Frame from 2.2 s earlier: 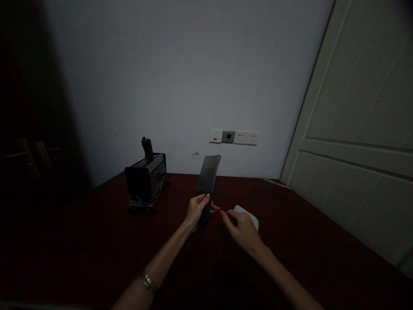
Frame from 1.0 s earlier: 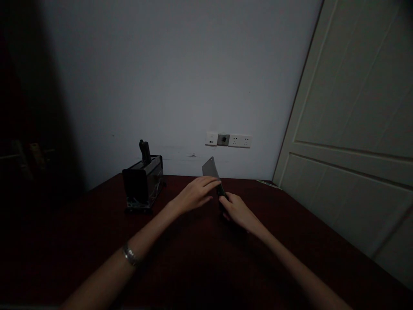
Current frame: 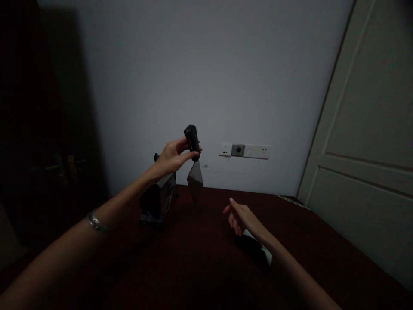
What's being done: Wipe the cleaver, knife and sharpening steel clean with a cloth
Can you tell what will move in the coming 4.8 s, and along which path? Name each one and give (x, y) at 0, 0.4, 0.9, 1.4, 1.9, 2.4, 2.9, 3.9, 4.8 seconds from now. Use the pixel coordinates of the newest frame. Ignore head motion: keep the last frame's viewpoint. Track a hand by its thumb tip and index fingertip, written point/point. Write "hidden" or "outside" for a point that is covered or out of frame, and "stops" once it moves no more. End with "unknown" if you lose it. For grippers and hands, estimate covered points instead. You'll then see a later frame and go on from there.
black-handled cleaver with a hole in the blade: (195, 169) (158, 133) (141, 141) (145, 148) (146, 152) (147, 153) (147, 154) (147, 155) (149, 161)
left hand: (198, 155)/(200, 144) (159, 105)/(160, 103) (145, 116)/(147, 116) (148, 128)/(150, 127) (150, 132)/(152, 131) (151, 133)/(153, 132) (152, 134)/(154, 133) (153, 136)/(155, 135) (153, 155)/(154, 151)
right hand: (230, 199)/(224, 213) (202, 220)/(202, 231) (204, 224)/(202, 236) stops

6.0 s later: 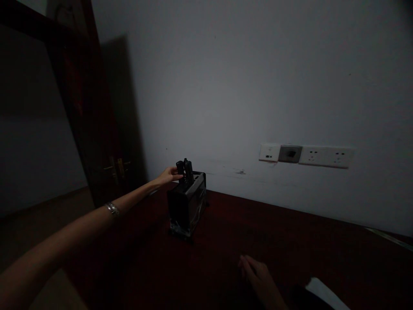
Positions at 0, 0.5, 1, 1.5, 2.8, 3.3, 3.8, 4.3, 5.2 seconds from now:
black-handled shiny broad kitchen knife: hidden hidden hidden (192, 170) (194, 170) (195, 169) (195, 165) (192, 158) (214, 121)
left hand: (183, 177)/(186, 172) (182, 179)/(185, 172) (180, 180)/(184, 168) (161, 194)/(163, 193) (165, 217)/(166, 213) stops
right hand: (242, 256)/(241, 273) (241, 257)/(240, 272) (241, 257)/(240, 273) (239, 259)/(240, 273) (186, 180)/(192, 175) (187, 180)/(192, 177) (187, 175)/(192, 174) (185, 157)/(191, 154) (202, 114)/(212, 111)

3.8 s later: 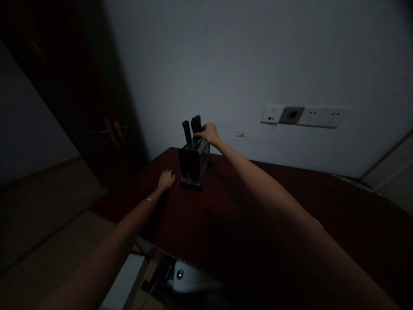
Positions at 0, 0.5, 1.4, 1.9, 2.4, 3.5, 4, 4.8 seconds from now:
black-handled shiny broad kitchen knife: (199, 127) (197, 119) (226, 72) (291, 119) (306, 157) (273, 185) (272, 178) (257, 173)
left hand: (174, 175)/(173, 172) (174, 175)/(173, 172) (174, 174)/(173, 172) (170, 174)/(170, 171) (170, 191)/(170, 188) (269, 175)/(287, 195) (276, 181)/(280, 189) (254, 179)/(263, 191)
right hand: (195, 135)/(200, 134) (193, 114)/(199, 112) (222, 55)/(233, 53) (295, 105)/(302, 105) (325, 147)/(326, 143) (296, 205)/(281, 192) (287, 210)/(275, 198) (306, 223)/(295, 212)

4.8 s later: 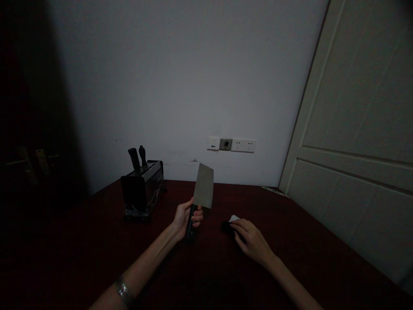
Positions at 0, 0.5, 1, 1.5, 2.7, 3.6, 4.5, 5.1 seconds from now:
black-handled shiny broad kitchen knife: (202, 194) (200, 197) (198, 198) (200, 199) (210, 187) (206, 212) stops
black and white cloth: (231, 224) (232, 225) (238, 225) (238, 202) (202, 205) (205, 192) (206, 195) (217, 200)
left hand: (195, 198)/(200, 208) (193, 203)/(193, 214) (192, 205)/(191, 217) (192, 207)/(191, 221) (196, 214)/(198, 230) (198, 213)/(199, 232) stops
right hand: (237, 232)/(229, 224) (236, 228)/(236, 222) (243, 223)/(246, 222) (236, 196)/(236, 196) (208, 210)/(195, 200) (211, 197)/(199, 185) (211, 201)/(199, 189) (222, 209)/(209, 198)

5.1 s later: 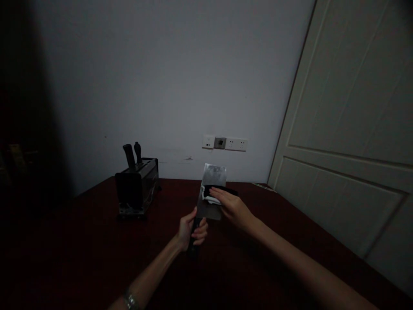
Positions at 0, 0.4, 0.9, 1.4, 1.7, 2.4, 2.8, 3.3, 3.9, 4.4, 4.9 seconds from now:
black-handled shiny broad kitchen knife: (208, 205) (211, 191) (214, 189) (210, 206) (209, 206) (208, 202) (208, 206) (204, 196) (213, 197) (213, 191) (218, 188)
black and white cloth: (216, 194) (207, 210) (208, 204) (208, 190) (209, 191) (215, 189) (216, 196) (217, 203) (209, 217) (210, 207) (212, 204)
left hand: (198, 207)/(199, 227) (198, 209)/(200, 225) (200, 210)/(201, 226) (200, 208)/(202, 227) (200, 209)/(202, 226) (199, 207)/(199, 225) (199, 207)/(199, 226) (197, 205)/(197, 222) (200, 209)/(202, 226) (200, 206)/(206, 223) (202, 208)/(214, 230)
right hand: (222, 202)/(210, 192) (214, 214)/(201, 204) (215, 210)/(202, 200) (214, 196)/(202, 186) (214, 200)/(203, 189) (219, 198)/(208, 187) (223, 207)/(210, 194) (224, 213)/(211, 201) (219, 223)/(204, 211) (218, 216)/(204, 206) (219, 213)/(206, 205)

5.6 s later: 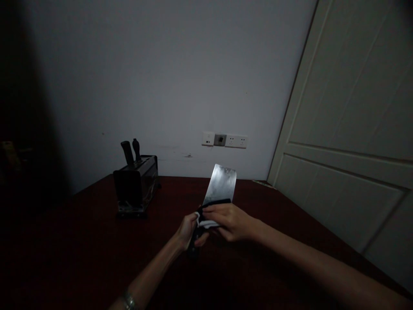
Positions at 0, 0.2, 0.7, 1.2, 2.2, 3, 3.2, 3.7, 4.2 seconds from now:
black-handled shiny broad kitchen knife: (217, 192) (219, 185) (218, 184) (220, 183) (211, 203) (216, 183) (214, 202) (218, 183) (212, 190)
black and white cloth: (211, 214) (215, 200) (216, 199) (214, 198) (212, 182) (206, 195) (212, 173) (207, 195) (202, 206)
right hand: (218, 220)/(204, 213) (223, 215)/(208, 209) (224, 214)/(210, 207) (221, 208)/(207, 199) (217, 192)/(206, 182) (210, 204)/(198, 192) (215, 180)/(206, 169) (213, 202)/(201, 191) (208, 214)/(196, 201)

